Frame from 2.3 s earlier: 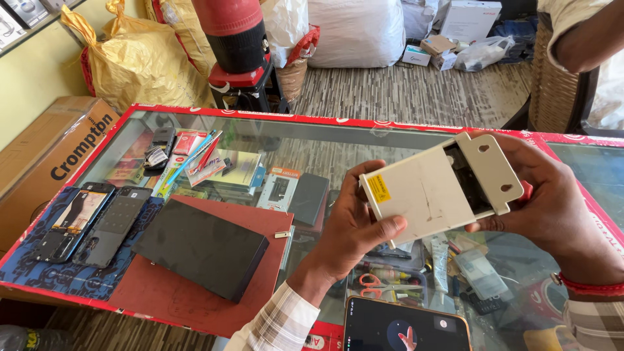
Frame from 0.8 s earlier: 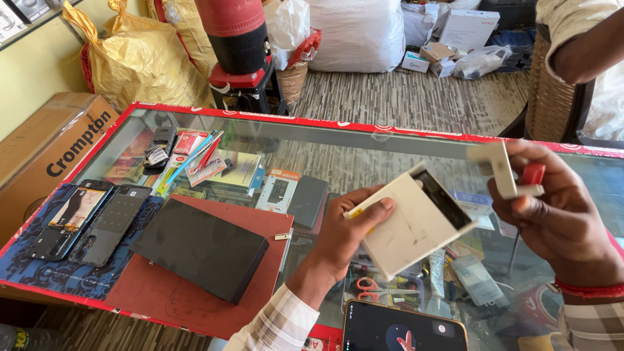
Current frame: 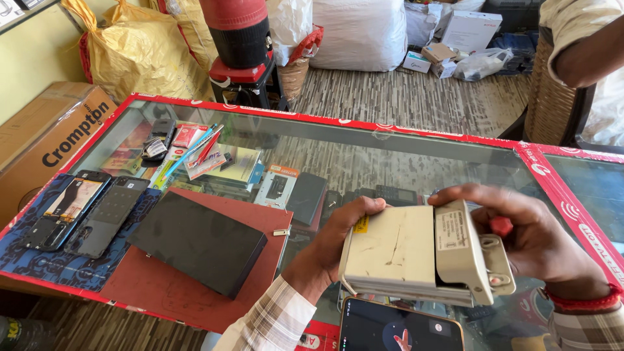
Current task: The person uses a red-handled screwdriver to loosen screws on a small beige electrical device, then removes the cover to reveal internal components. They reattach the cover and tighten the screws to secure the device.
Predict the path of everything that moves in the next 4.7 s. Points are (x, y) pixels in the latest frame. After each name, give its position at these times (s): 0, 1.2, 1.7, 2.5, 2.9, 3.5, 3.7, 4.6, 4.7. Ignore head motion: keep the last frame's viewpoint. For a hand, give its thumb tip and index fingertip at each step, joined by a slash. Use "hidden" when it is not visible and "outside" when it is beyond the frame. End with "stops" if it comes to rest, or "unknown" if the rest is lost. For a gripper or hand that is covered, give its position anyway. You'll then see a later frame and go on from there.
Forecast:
beige electrical device body: (398, 251) (403, 226) (405, 228) (405, 230) (409, 234) (411, 238) (411, 238) (406, 221) (411, 217)
beige end cover with mounting holes: (468, 252) (463, 207) (463, 209) (459, 215) (469, 220) (470, 226) (470, 229) (457, 207) (467, 207)
left hand: (376, 201)/(399, 218) (364, 188)/(379, 203) (366, 188)/(381, 204) (373, 191)/(394, 204) (379, 196)/(403, 201) (383, 200)/(407, 198) (384, 202)/(407, 200) (341, 171)/(383, 189) (341, 173)/(377, 180)
right hand: (481, 277)/(452, 201) (483, 254)/(460, 170) (491, 258)/(462, 173) (485, 265)/(457, 169) (471, 274)/(452, 177) (482, 283)/(457, 175) (484, 285)/(453, 178) (476, 232)/(438, 180) (486, 212)/(437, 184)

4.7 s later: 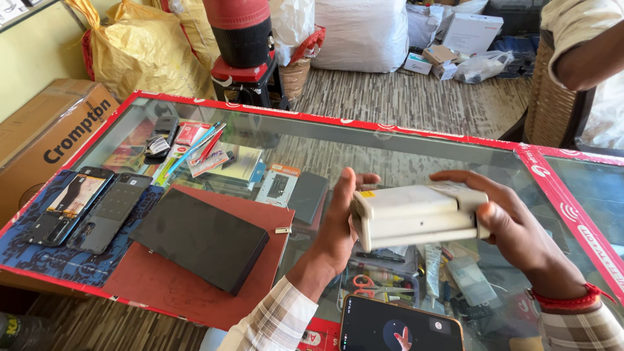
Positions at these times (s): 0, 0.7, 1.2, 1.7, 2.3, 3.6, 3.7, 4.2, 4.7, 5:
beige electrical device body: (411, 216) (415, 215) (409, 218) (388, 211) (400, 224) (411, 240) (410, 238) (400, 236) stops
beige end cover with mounting holes: (468, 207) (464, 200) (452, 205) (444, 203) (453, 206) (452, 208) (443, 212) (431, 224) (430, 224) (425, 222)
red-handled screwdriver: hidden hidden hidden hidden hidden (500, 210) (490, 214) (482, 223) (487, 223) (488, 222)
left hand: (342, 173)/(379, 179) (385, 216)/(399, 204) (371, 214)/(386, 204) (319, 184)/(357, 197) (343, 215)/(376, 205) (421, 278)/(407, 197) (421, 278)/(402, 184) (432, 278)/(407, 184) (429, 272)/(408, 189) (426, 269)/(408, 187)
right hand: (486, 211)/(438, 184) (481, 190)/(456, 208) (477, 206)/(428, 198) (451, 234)/(417, 209) (474, 229)/(419, 184) (466, 259)/(453, 172) (449, 264)/(443, 175) (446, 278)/(432, 180) (453, 272)/(433, 180) (447, 269)/(434, 174)

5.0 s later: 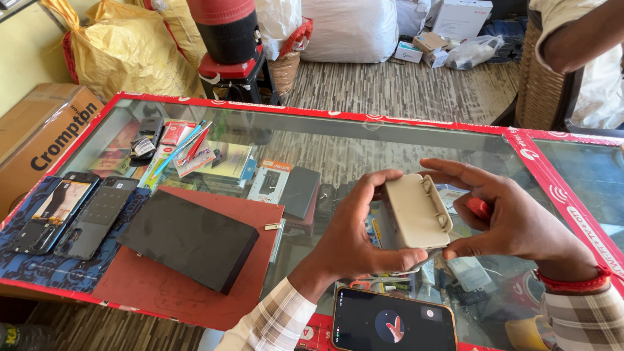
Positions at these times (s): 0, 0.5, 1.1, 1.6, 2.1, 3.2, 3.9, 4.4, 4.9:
beige electrical device body: (389, 224) (389, 224) (391, 224) (404, 232) (401, 212) (410, 206) (413, 211) (401, 214) (403, 213)
beige end cover with mounting holes: (416, 212) (418, 212) (425, 214) (423, 195) (434, 199) (533, 174) (480, 193) (450, 211) (449, 207)
red-handled screwdriver: (478, 208) (479, 207) (477, 208) (494, 199) (478, 198) (514, 223) (535, 192) (504, 203) (510, 200)
left hand: (417, 258)/(398, 177) (419, 261)/(397, 172) (426, 275)/(394, 171) (423, 252)/(391, 173) (418, 238)/(407, 183) (429, 237)/(406, 182) (425, 245)/(394, 195) (424, 240)/(398, 194) (425, 240)/(401, 192)
right hand: (440, 257)/(423, 162) (442, 259)/(425, 169) (449, 255)/(424, 174) (462, 226)/(457, 198) (439, 229)/(437, 172) (551, 201)/(535, 141) (489, 231)/(492, 164) (460, 246)/(449, 187) (456, 236)/(451, 176)

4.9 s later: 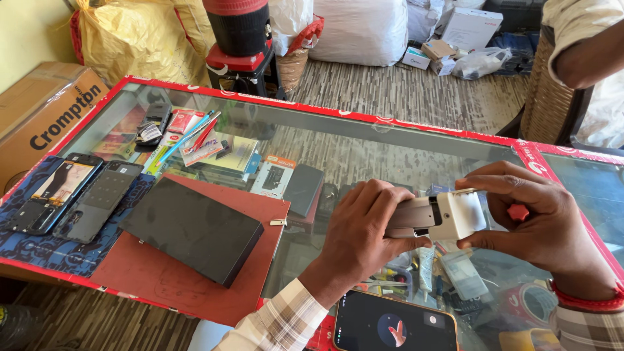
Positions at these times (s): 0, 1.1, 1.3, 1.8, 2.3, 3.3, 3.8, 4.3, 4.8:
beige electrical device body: (409, 217) (422, 216) (422, 215) (420, 215) (411, 207) (413, 207) (416, 211) (413, 214) (411, 215)
beige end cover with mounting holes: (458, 214) (570, 211) (572, 211) (571, 197) (500, 283) (480, 258) (580, 174) (507, 153) (475, 161)
red-handled screwdriver: (518, 212) hidden hidden (513, 235) (536, 194) (507, 280) (507, 233) (516, 197) (503, 198)
left hand: (429, 246)/(409, 196) (432, 249)/(406, 199) (434, 249)/(406, 200) (431, 245)/(404, 198) (425, 236)/(395, 192) (423, 234)/(395, 191) (426, 239)/(396, 196) (420, 244)/(394, 198) (424, 241)/(395, 197)
right hand: (460, 244)/(459, 184) (582, 240)/(579, 177) (585, 245)/(582, 172) outside/(539, 160) (492, 191)/(488, 183) (487, 279)/(488, 262) (603, 206)/(574, 111) (534, 161)/(512, 145) (510, 163)/(511, 186)

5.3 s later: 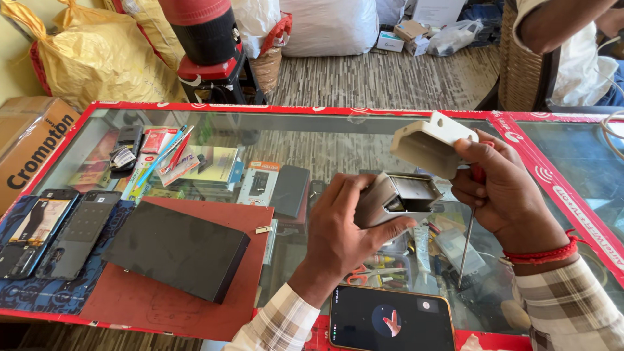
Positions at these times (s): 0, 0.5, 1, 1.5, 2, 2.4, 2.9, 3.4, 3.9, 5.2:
beige electrical device body: (395, 199) (394, 206) (394, 206) (396, 209) (399, 210) (400, 210) (399, 217) (391, 234) stops
beige end cover with mounting holes: (433, 145) (414, 167) (412, 171) (419, 170) (422, 174) (422, 173) (415, 162) (412, 165) (415, 177) (407, 175)
red-handled screwdriver: (477, 180) (468, 166) (468, 168) (477, 170) (485, 173) (487, 174) (474, 173) (466, 178) stops
left hand: (415, 224)/(377, 182) (412, 219)/(372, 179) (415, 215)/(366, 166) (417, 215)/(373, 167) (419, 215)/(377, 177) (422, 216)/(378, 176) (399, 200)/(373, 173) (368, 185)/(383, 194) (373, 191)/(383, 199) (376, 193)/(375, 192)
right hand: (467, 146)/(453, 142) (441, 174)/(442, 163) (437, 185)/(435, 166) (445, 185)/(432, 169) (447, 191)/(434, 168) (449, 191)/(438, 170) (475, 174)/(439, 165) (456, 189)/(431, 168) (455, 196)/(428, 177) (445, 195)/(420, 177)

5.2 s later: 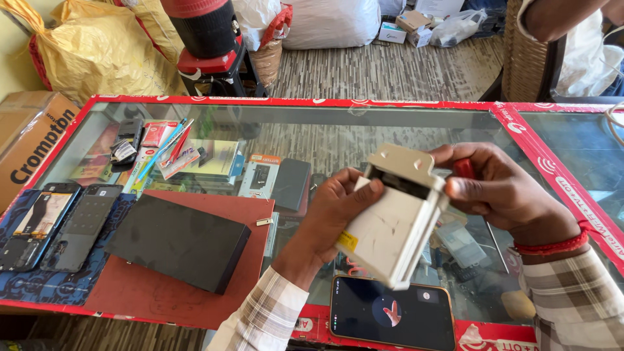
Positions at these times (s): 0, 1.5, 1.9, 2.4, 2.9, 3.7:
beige electrical device body: (392, 229) (399, 205) (398, 205) stops
left hand: (376, 185)/(375, 184) (373, 163)/(390, 178) (381, 171)/(393, 186) (377, 171)/(387, 167) (397, 197)/(380, 152) (393, 198)/(382, 159)
right hand: (445, 186)/(421, 168) (432, 186)/(417, 158) (431, 192)/(414, 166) (431, 189)/(415, 165) (434, 193)/(421, 145) (433, 192)/(421, 151)

